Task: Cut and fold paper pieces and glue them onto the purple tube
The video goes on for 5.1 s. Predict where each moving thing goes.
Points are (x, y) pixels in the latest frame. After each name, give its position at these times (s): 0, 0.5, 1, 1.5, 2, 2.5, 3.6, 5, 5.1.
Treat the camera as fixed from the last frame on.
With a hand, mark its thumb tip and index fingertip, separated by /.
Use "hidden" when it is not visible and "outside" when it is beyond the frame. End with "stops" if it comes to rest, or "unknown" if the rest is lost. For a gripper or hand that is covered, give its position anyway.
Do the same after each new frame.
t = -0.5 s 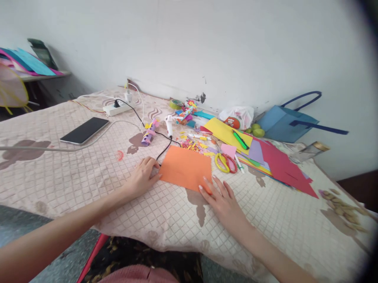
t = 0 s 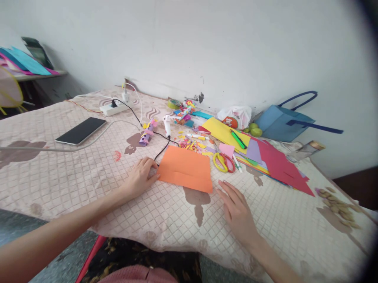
orange paper sheet: (185, 169) (185, 169) (185, 168) (185, 169) (186, 169) (186, 169) (185, 170) (192, 162) (194, 161)
left hand: (157, 174)/(157, 170) (157, 174)/(157, 170) (179, 209)/(186, 201) (185, 228)/(186, 208) (170, 224)/(179, 188) (149, 203)/(158, 174) (151, 183)/(158, 167) (158, 168)/(159, 158) (160, 168)/(161, 157)
right hand: (228, 203)/(214, 188) (184, 211)/(184, 186) (185, 208)/(183, 186) (184, 209)/(184, 186) (185, 209)/(184, 186) (185, 208)/(184, 186) (219, 194)/(215, 186) (214, 174)/(219, 158) (215, 173)/(220, 157)

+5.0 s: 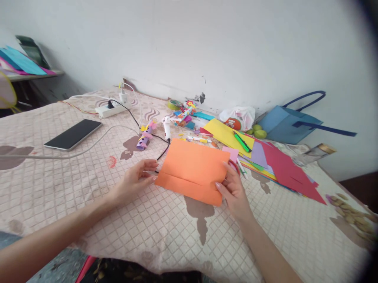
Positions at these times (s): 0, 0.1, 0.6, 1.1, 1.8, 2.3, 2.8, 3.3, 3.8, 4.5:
orange paper sheet: (194, 170) (196, 168) (191, 177) (191, 177) (187, 182) (187, 177) stops
left hand: (156, 177)/(158, 164) (159, 177)/(160, 164) (164, 182)/(167, 166) (165, 187)/(171, 181) (155, 192)/(161, 191) (159, 182)/(156, 187) (158, 184)/(153, 187) stops
right hand: (219, 183)/(224, 164) (219, 182)/(224, 164) (211, 193)/(215, 183) (208, 208)/(208, 208) (215, 217)/(209, 212) (214, 203)/(212, 207) (214, 201)/(215, 209) (212, 204)/(211, 206) (212, 202)/(214, 208) (211, 202)/(215, 210)

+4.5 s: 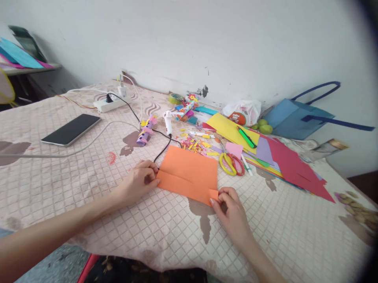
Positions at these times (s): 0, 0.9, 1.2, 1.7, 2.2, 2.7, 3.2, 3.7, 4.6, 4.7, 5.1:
left hand: (157, 180)/(152, 186) (153, 180)/(156, 171) (154, 179)/(161, 170) (159, 185)/(184, 186) (166, 195)/(185, 191) (163, 210)/(185, 202) (166, 235)/(184, 202) (148, 215)/(163, 189) (148, 216)/(163, 190) (147, 216)/(162, 190) (146, 214)/(159, 186)
right hand: (215, 199)/(219, 208) (216, 200)/(219, 185) (216, 200)/(213, 184) (213, 206)/(193, 190) (211, 207)/(192, 191) (209, 208)/(188, 195) (209, 208)/(189, 195) (211, 206)/(187, 192) (195, 242)/(198, 207) (205, 244)/(207, 211) (236, 229)/(232, 204)

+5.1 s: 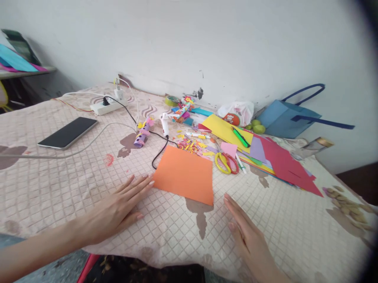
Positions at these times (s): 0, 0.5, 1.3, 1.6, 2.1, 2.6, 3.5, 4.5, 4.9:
scissors with yellow and red handles: (223, 158) (223, 158) (223, 158) (223, 158) (228, 152) (232, 153) (235, 160) (241, 161) (247, 161)
left hand: (144, 213)/(156, 185) (176, 228)/(184, 191) (153, 213)/(164, 184) (189, 230)/(202, 194) (192, 234)/(203, 197) (188, 233)/(200, 195) (155, 214)/(162, 183) (229, 197)/(225, 184) (235, 181)/(234, 183)
right hand: (230, 223)/(226, 200) (191, 220)/(191, 190) (214, 199)/(206, 185) (226, 160)/(231, 159) (227, 157)/(231, 156) (228, 161)/(231, 156) (232, 165)/(239, 160) (234, 164)/(236, 161) (240, 163)/(243, 162)

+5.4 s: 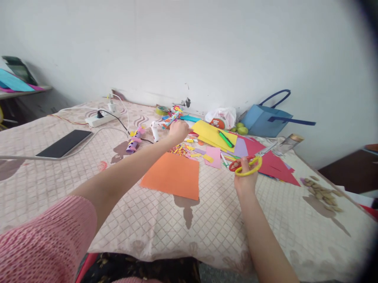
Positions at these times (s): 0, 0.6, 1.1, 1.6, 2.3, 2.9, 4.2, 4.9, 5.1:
scissors with yellow and red handles: (253, 161) (229, 197) (232, 208) (233, 211) (226, 212) (226, 211) (225, 213) stops
left hand: (190, 129)/(187, 131) (187, 181)/(186, 176) (182, 196)/(184, 183) (184, 188)/(182, 185) (186, 196)/(200, 197) (186, 192)/(199, 193) stops
right hand: (244, 156)/(244, 160) (223, 200)/(225, 186) (229, 219)/(229, 202) (231, 220)/(229, 206) (227, 219)/(224, 207) (228, 219)/(225, 205) (226, 222)/(226, 209) (223, 224)/(223, 209) (223, 226)/(224, 210)

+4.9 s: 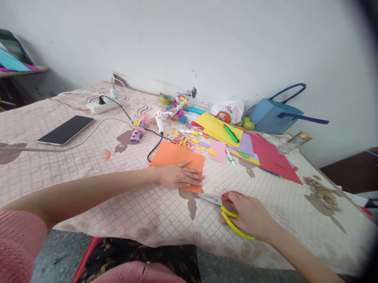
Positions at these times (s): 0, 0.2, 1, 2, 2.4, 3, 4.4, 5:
scissors with yellow and red handles: (225, 207) (225, 207) (223, 208) (217, 205) (215, 205) (216, 205) (223, 204) (223, 204)
left hand: (191, 187)/(205, 187) (191, 186)/(205, 187) (190, 186)/(204, 187) (191, 186)/(205, 186) (191, 186)/(204, 187) (173, 192)/(191, 185) (176, 189)/(178, 193) (187, 189)/(203, 188)
right hand: (225, 216)/(226, 202) (224, 218)/(226, 203) (221, 217)/(225, 204) (216, 216)/(221, 202) (215, 213)/(219, 201) (217, 213)/(221, 201) (223, 214)/(224, 199) (223, 212)/(224, 199)

